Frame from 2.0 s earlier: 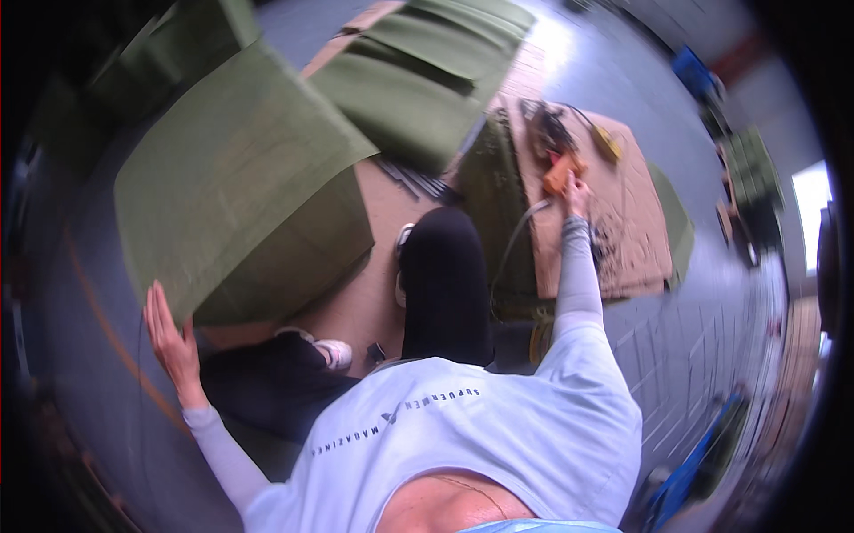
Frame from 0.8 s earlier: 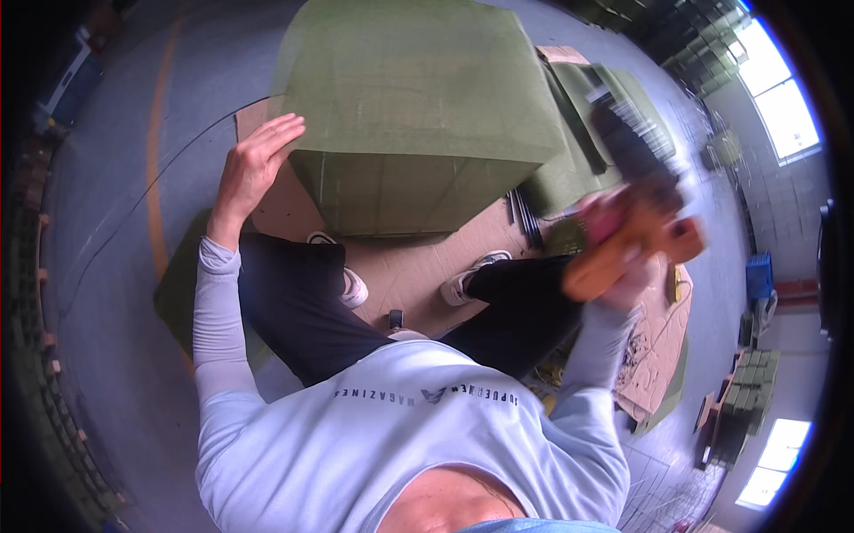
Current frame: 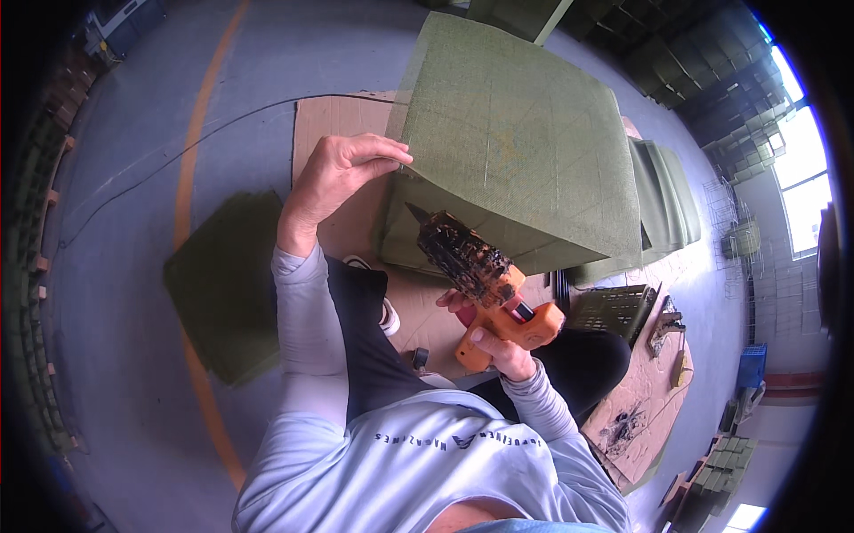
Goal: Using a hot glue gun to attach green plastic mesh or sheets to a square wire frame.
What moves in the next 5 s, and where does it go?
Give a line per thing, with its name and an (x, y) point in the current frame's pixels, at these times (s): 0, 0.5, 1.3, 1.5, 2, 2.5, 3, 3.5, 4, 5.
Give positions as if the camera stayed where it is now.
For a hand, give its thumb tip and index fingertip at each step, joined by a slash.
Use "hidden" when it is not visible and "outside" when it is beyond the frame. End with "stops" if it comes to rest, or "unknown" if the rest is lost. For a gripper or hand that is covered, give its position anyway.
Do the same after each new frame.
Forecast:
orange hot glue gun: (490, 286) (490, 268) (474, 253) (476, 253) (486, 259) (480, 256) (496, 263) (493, 262) (510, 270) (505, 270)
left hand: (397, 165)/(409, 157) (397, 148)/(403, 140) (397, 149)/(401, 141) (397, 149)/(400, 140) (392, 146)/(398, 140) stops
right hand: (473, 336)/(460, 295) (464, 316)/(453, 282) (447, 290)/(443, 271) (445, 291)/(444, 270) (457, 294)/(454, 279) (451, 290)/(447, 275) (468, 300)/(466, 281) (466, 295)/(462, 278) (483, 302)/(485, 278) (477, 301)/(479, 277)

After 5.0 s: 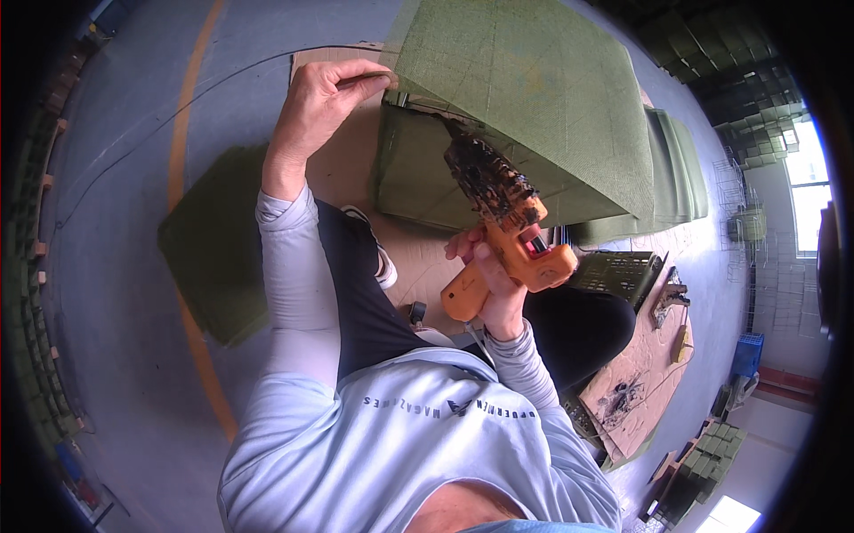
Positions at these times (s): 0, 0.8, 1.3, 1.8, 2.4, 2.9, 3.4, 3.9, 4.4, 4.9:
orange hot glue gun: (508, 217) (496, 215) (524, 228) (538, 238) (553, 249) (566, 254) (579, 258) (587, 262) (595, 266) (609, 270)
green mesh sheet: (526, 83) (526, 83) (526, 83) (526, 81) (526, 80) (532, 80) (537, 79) (541, 79) stops
right hand: (476, 250)/(480, 224) (465, 243)/(465, 223) (494, 258)/(494, 236) (507, 264)/(506, 243) (526, 269)/(521, 253) (540, 272)/(532, 260) (553, 274)/(544, 263) (562, 276)/(555, 265) (567, 280)/(563, 269) (586, 281)/(577, 270)

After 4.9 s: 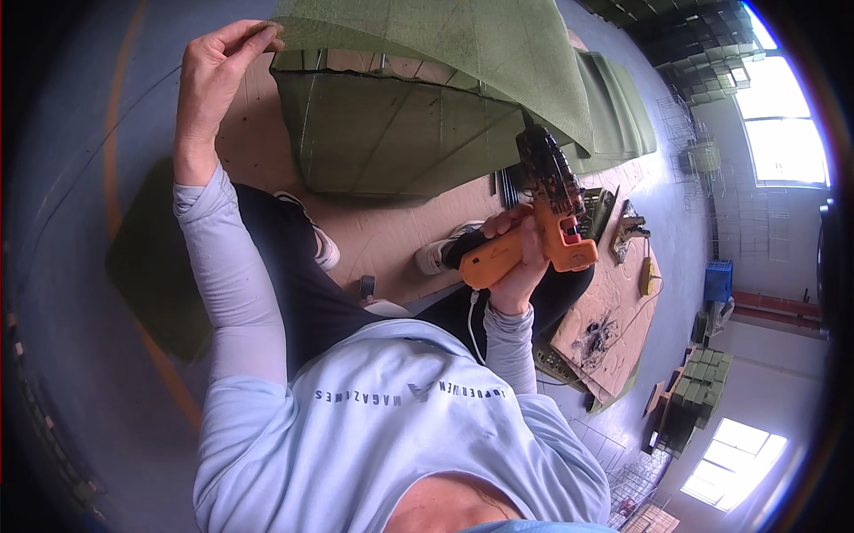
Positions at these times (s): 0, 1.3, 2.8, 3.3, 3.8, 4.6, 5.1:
orange hot glue gun: (552, 205) (564, 208) (492, 182) (470, 173) (455, 169) (427, 163) (525, 193)
green mesh sheet: (451, 20) (467, 32) (462, 18) (461, 17) (460, 17) (459, 19) (471, 30)
right hand: (529, 221)/(517, 211) (536, 221)/(537, 209) (466, 210)/(466, 188) (440, 205)/(432, 193) (427, 201)/(424, 185) (403, 197)/(394, 171) (496, 219)/(488, 198)

